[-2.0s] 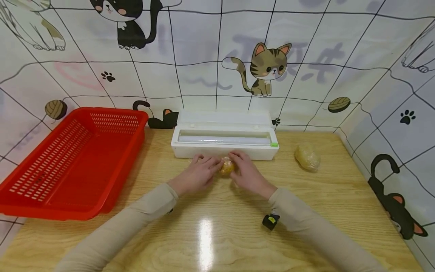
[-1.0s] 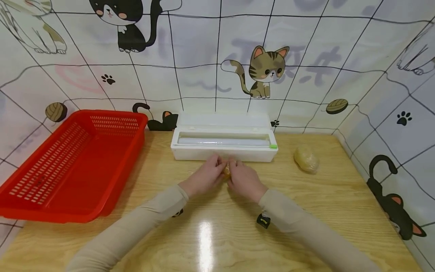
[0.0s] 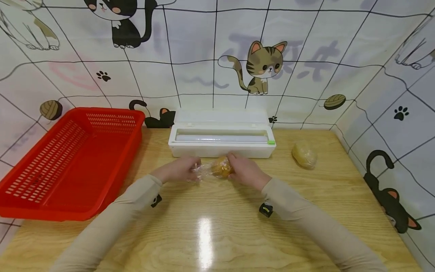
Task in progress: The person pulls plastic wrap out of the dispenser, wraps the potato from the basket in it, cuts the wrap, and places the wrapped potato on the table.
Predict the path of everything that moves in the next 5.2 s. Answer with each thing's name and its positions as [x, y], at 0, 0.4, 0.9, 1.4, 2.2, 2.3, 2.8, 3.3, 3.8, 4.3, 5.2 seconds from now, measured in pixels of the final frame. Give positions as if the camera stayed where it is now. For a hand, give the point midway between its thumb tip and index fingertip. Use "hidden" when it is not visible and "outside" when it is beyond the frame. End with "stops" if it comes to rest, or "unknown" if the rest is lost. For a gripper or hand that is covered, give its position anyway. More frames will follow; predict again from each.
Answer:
orange-brown potato in plastic wrap: [222, 167] [222, 168] [222, 167] [221, 166] [221, 166] [223, 164] [225, 167] [225, 167] [225, 164] [226, 168] [228, 176]
left hand: [203, 173] [209, 174] [211, 172] [212, 174] [217, 181] [217, 183] [219, 182] [224, 183] [229, 182] [233, 173] [235, 177]
right hand: [231, 168] [230, 166] [231, 165] [226, 160] [221, 159] [222, 160] [224, 157] [222, 158] [224, 159] [231, 162] [229, 171]

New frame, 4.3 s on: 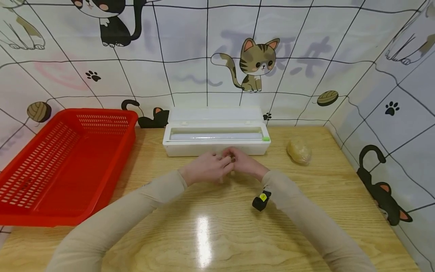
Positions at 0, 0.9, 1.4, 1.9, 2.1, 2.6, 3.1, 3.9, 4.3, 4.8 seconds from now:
left hand: [229, 172] [230, 176] [221, 166] [215, 172] [217, 173] [220, 172] [220, 170] [218, 172] [219, 174] [217, 168]
right hand: [226, 161] [225, 170] [225, 172] [226, 170] [225, 167] [225, 167] [225, 168] [223, 161] [214, 160] [209, 166]

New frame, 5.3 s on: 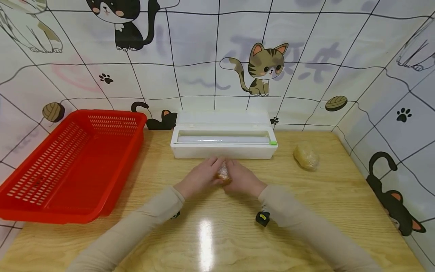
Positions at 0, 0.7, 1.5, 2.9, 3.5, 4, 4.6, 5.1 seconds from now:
left hand: [228, 171] [225, 169] [228, 173] [228, 174] [227, 174] [226, 175] [222, 179] [222, 171]
right hand: [227, 174] [226, 174] [227, 173] [225, 176] [227, 172] [227, 174] [222, 182] [221, 179]

